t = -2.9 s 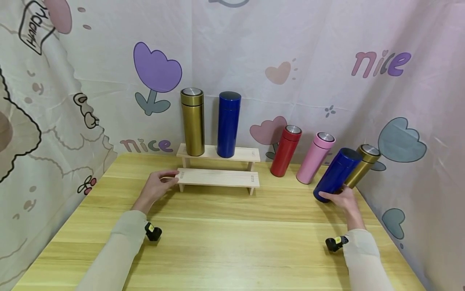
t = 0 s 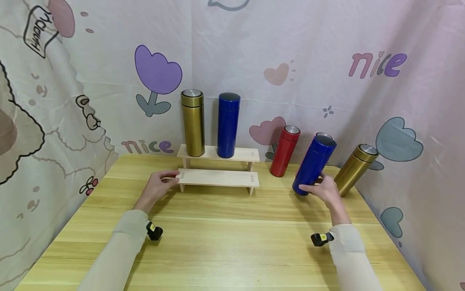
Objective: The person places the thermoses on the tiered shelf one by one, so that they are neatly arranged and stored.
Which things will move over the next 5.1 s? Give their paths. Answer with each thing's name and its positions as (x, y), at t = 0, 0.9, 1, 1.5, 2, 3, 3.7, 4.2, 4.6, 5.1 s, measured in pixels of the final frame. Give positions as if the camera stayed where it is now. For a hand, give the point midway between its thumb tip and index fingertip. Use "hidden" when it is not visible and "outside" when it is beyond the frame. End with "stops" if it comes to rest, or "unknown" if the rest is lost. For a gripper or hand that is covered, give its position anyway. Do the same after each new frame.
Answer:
blue thermos: (314, 165) (308, 162) (306, 161) (301, 155) (296, 154) (294, 146) (291, 142) (289, 141) (286, 135) (281, 130)
right hand: (305, 178) (298, 176) (297, 175) (290, 170) (287, 169) (284, 161) (280, 157) (279, 156) (277, 151) (272, 146)

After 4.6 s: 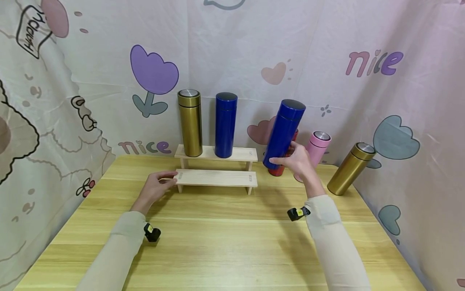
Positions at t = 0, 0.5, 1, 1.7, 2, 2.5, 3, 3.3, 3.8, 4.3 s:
blue thermos: (283, 134) (278, 129) (272, 125) (263, 123) (261, 124) (258, 125) (255, 126) stops
right hand: (274, 151) (270, 146) (264, 142) (257, 139) (255, 140) (252, 141) (249, 141) stops

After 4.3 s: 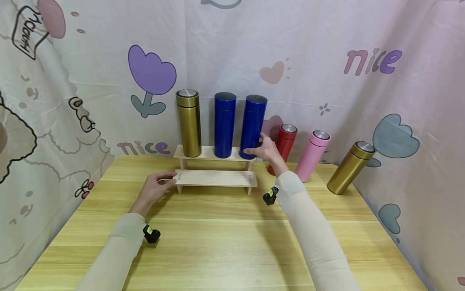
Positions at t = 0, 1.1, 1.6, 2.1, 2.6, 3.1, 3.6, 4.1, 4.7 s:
right hand: (247, 142) (248, 144) (256, 152) (267, 160) (274, 168) (279, 172) (280, 170) (278, 165) (276, 162)

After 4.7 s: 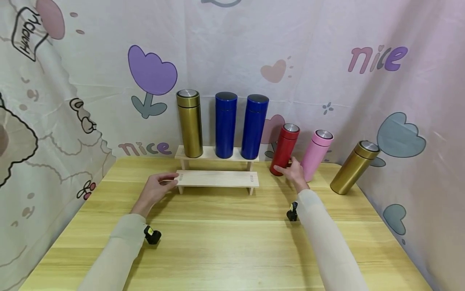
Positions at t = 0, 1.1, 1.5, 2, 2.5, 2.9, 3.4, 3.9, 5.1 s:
red thermos: (284, 150) (282, 152) (283, 150) (279, 149) (270, 149) (259, 151) (245, 153) (231, 153) (209, 151)
right hand: (278, 162) (275, 165) (275, 165) (272, 166) (263, 167) (254, 169) (240, 171) (227, 171) (203, 170)

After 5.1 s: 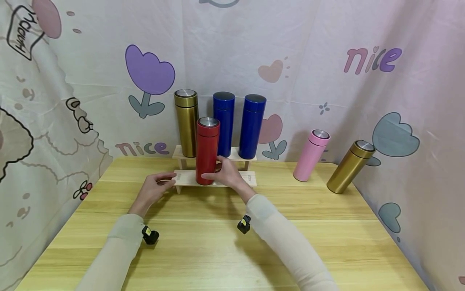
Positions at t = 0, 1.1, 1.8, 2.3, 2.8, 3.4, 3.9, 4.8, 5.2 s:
red thermos: (207, 151) (190, 152) stops
right hand: (201, 170) (187, 167) (185, 167) (184, 168) (190, 172) (229, 170) (274, 168) (306, 172) (306, 171)

